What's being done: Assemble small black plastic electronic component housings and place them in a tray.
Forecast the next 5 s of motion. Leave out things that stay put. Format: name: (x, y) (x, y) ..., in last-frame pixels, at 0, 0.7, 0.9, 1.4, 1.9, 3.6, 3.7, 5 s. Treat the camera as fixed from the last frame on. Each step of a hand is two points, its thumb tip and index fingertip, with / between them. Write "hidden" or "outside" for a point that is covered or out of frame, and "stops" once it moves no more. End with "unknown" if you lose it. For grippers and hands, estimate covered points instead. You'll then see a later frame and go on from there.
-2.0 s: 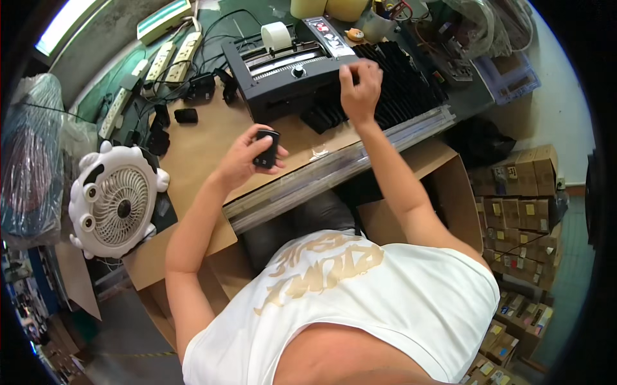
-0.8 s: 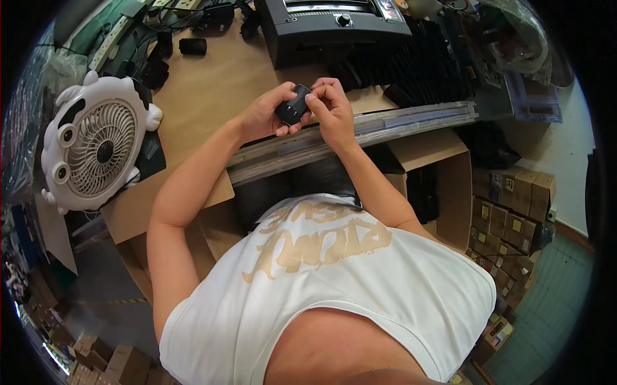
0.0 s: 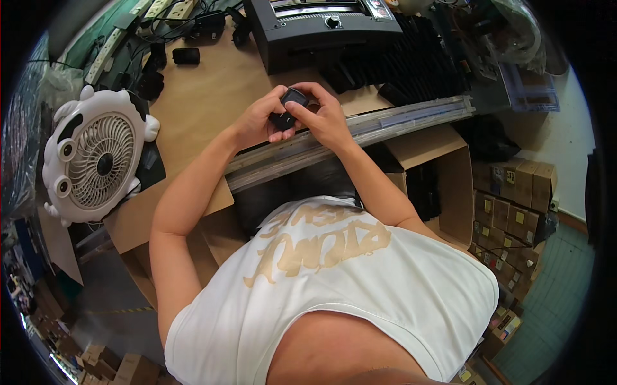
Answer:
small black charger housing: (289, 108) (318, 103) (381, 92) (382, 97) (384, 95) hidden hidden (383, 96)
left hand: (284, 107)/(297, 102) (292, 89)/(311, 115) (282, 83)/(300, 99) (291, 98)/(296, 103) (291, 102)/(294, 104) (295, 91)/(303, 97) (296, 91)/(304, 97) (301, 102)/(311, 103)
right hand: (293, 103)/(297, 94) (336, 111)/(332, 98) (384, 100)/(387, 88) (392, 99)/(395, 94) (395, 100)/(397, 96) (367, 43)/(366, 46) (361, 45)/(359, 50) (305, 96)/(312, 99)

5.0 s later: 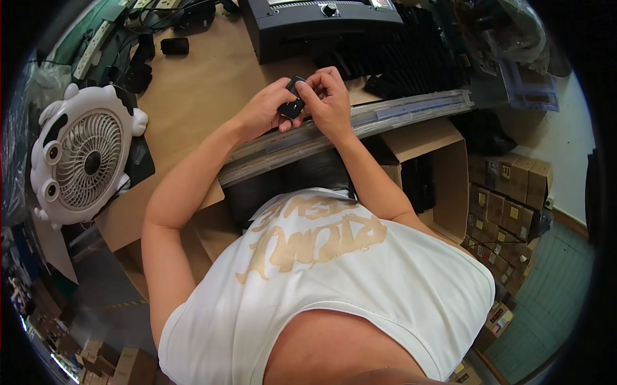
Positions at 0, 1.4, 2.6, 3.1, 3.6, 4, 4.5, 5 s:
small black charger housing: (293, 98) (323, 69) hidden hidden hidden hidden hidden hidden
small black charger housing: (174, 46) (174, 46) hidden (241, 89) (250, 91) (247, 97) stops
small clear film piece: hidden hidden hidden hidden (288, 72) (260, 89) stops
left hand: (293, 92)/(304, 93) (291, 82)/(296, 89) (173, 63)/(175, 59) (237, 97)/(235, 80) (255, 98)/(250, 87) (249, 75)/(268, 94) (253, 86)/(263, 90) (252, 95)/(263, 90)
right hand: (298, 87)/(305, 89) (322, 76)/(332, 73) (375, 8)/(380, 5) (343, 33)/(340, 42) (301, 69)/(302, 75) (271, 84)/(272, 90) (269, 84)/(269, 91) (264, 88)/(271, 87)

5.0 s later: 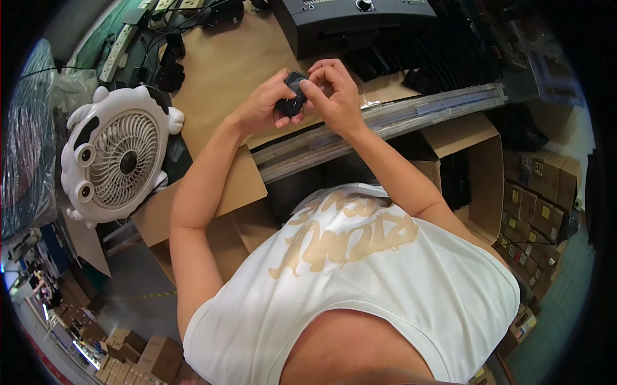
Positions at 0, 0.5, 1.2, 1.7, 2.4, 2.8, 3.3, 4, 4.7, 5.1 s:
small black charger housing: (292, 94) (294, 96) (340, 76) (358, 70) hidden hidden hidden hidden hidden hidden
left hand: (292, 91)/(303, 86) (293, 84)/(304, 86) (261, 53)/(262, 58) (206, 19)/(195, 18) (318, 80)/(324, 84) (320, 81)/(331, 91) (313, 72)/(334, 93) (318, 91)/(332, 87) (317, 77)/(332, 95) (316, 72)/(332, 101)
right hand: (304, 84)/(311, 83) (297, 88)/(299, 78) (345, 88)/(353, 84) (355, 73)/(364, 72) (409, 6)/(415, 1) (374, 29)/(373, 38) (332, 83)/(337, 89) (328, 88)/(337, 85) (327, 80)/(329, 70) (342, 100)/(338, 87)

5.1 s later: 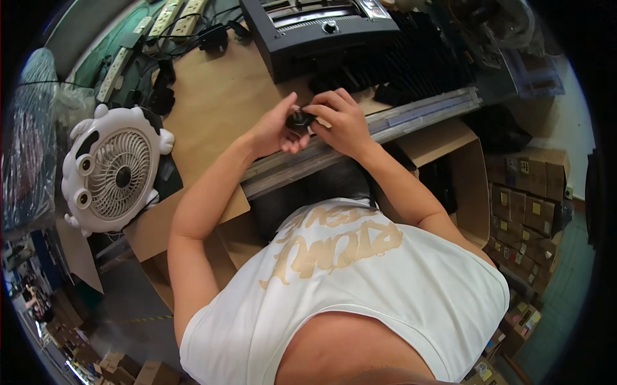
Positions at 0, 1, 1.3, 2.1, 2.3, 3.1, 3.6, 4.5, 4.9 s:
small black charger housing: (300, 120) (314, 101) (314, 101) hidden hidden hidden hidden hidden hidden
small black charger housing: hidden (241, 83) (256, 103) (273, 112) (274, 114) (274, 113) (276, 117) (308, 97) (311, 103)
left hand: (293, 94)/(309, 120) (242, 82)/(236, 81) (255, 106)/(250, 93) (270, 94)/(285, 115) (271, 97)/(286, 120) (276, 108)/(279, 111) (276, 109)/(284, 111) (227, 51)/(218, 39) (218, 54)/(212, 38)
right hand: (317, 118)/(313, 107) (371, 23)/(378, 18) (371, 37)/(377, 36) (283, 95)/(289, 98) (283, 98)/(289, 100) (283, 104)/(292, 100) (284, 103)/(289, 92) (315, 103)/(326, 103) (378, 44)/(385, 41)

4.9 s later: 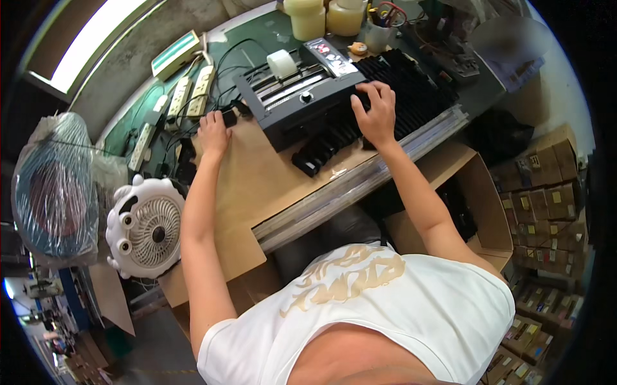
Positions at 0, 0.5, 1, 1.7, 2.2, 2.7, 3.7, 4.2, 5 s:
small black charger housing: (228, 117) (229, 135) (285, 167) (292, 170) (293, 177) (295, 177) (295, 175) (299, 172) (301, 163)
small clear film piece: hidden hidden hidden (305, 152) (299, 166) (300, 163) hidden hidden hidden
left hand: (228, 129)/(220, 115) (234, 142)/(221, 133) (288, 165)/(290, 163) (287, 159)/(303, 163) (291, 165)/(306, 170) (296, 173)/(306, 169) (285, 168)/(293, 175) (310, 186)/(298, 179) (304, 168)/(286, 162)
right hand: (351, 98)/(358, 92) (347, 81)/(349, 72) (348, 83)/(352, 77) (310, 147)/(313, 151) (301, 164)/(306, 166) (300, 168)/(310, 165) (305, 182)/(305, 177) (304, 171)/(315, 171) (318, 171)/(317, 166)

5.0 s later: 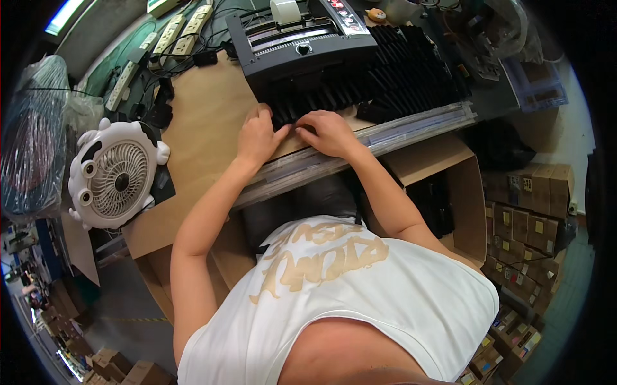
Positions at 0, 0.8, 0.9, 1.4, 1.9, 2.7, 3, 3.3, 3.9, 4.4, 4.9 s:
small black charger housing: (231, 50) (231, 50) (234, 48) (207, 71) (245, 121) (271, 133) (272, 134) (271, 134) (277, 134) (269, 136) (263, 126)
left hand: (286, 125)/(267, 116) (223, 63)/(218, 59) (226, 57)/(224, 50) (212, 80)/(207, 73) (233, 117)/(238, 106) (269, 117)/(287, 126) (270, 122)/(287, 127) (273, 127)/(286, 127) (276, 134)/(286, 129) (269, 123)/(279, 130) (254, 109)/(251, 118)
right hand: (300, 131)/(300, 125) (305, 122)/(307, 121) (310, 118)/(311, 119) (357, 41)/(360, 33) (343, 66)/(343, 72) (282, 121)/(288, 124) (283, 122)/(288, 125) (280, 123)/(286, 125) (281, 128)/(291, 123) (284, 130)/(284, 116) (265, 134)/(271, 128)

